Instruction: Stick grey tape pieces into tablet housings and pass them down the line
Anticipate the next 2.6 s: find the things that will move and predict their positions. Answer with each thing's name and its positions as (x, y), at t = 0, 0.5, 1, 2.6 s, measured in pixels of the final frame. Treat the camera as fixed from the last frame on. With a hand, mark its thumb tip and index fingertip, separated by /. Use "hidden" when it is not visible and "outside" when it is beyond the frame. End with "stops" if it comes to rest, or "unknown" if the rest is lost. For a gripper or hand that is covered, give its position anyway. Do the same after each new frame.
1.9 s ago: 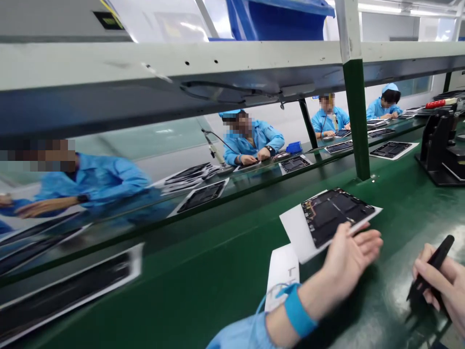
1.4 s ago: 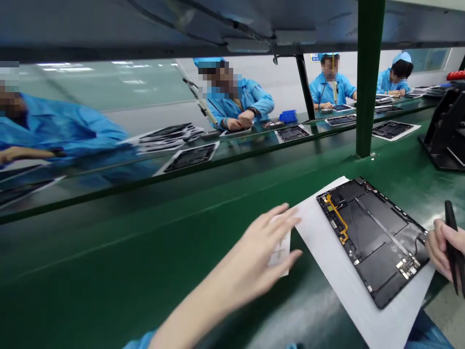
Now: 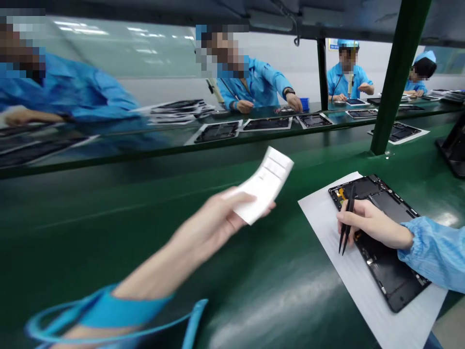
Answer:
white sheet of grey tape pieces: (260, 186) (353, 288) stops
black tweezers: (347, 218) (346, 224) (341, 225) (338, 226)
right hand: (330, 218)/(342, 225) (328, 221)/(340, 232) (326, 229)/(336, 236) (324, 228)/(333, 230)

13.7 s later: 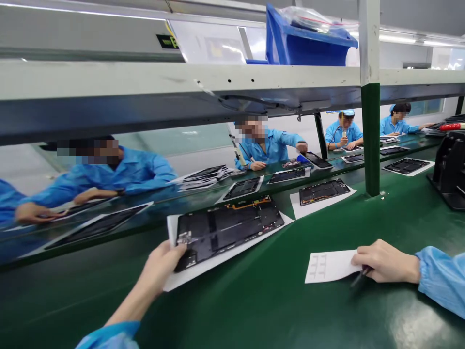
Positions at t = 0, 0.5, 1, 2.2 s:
black tablet housing on white paper: hidden (301, 189) hidden (365, 251)
white sheet of grey tape pieces: (334, 266) (420, 201) (438, 208) (342, 329)
black tweezers: (360, 276) (412, 250) outside outside
right hand: (360, 266)/(358, 269) (456, 210)/(446, 207) (463, 214)/(456, 214) outside

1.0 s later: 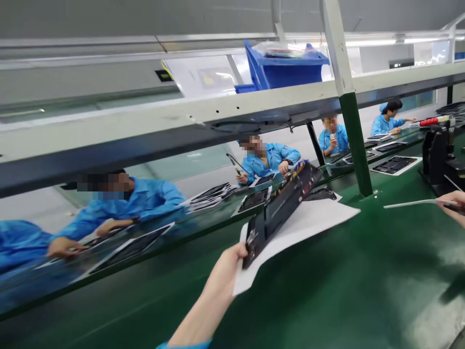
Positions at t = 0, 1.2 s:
white sheet of grey tape pieces: (416, 203) (336, 324)
black tweezers: (454, 207) outside
right hand: (438, 205)/(437, 205) outside

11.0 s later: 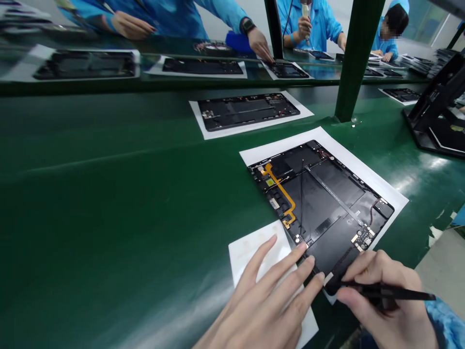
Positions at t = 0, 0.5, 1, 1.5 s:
black tweezers: (385, 292) (367, 251) (365, 255) (376, 240)
right hand: (339, 288)/(358, 310) (339, 263)/(350, 271) (337, 265)/(351, 273) (354, 240)/(359, 252)

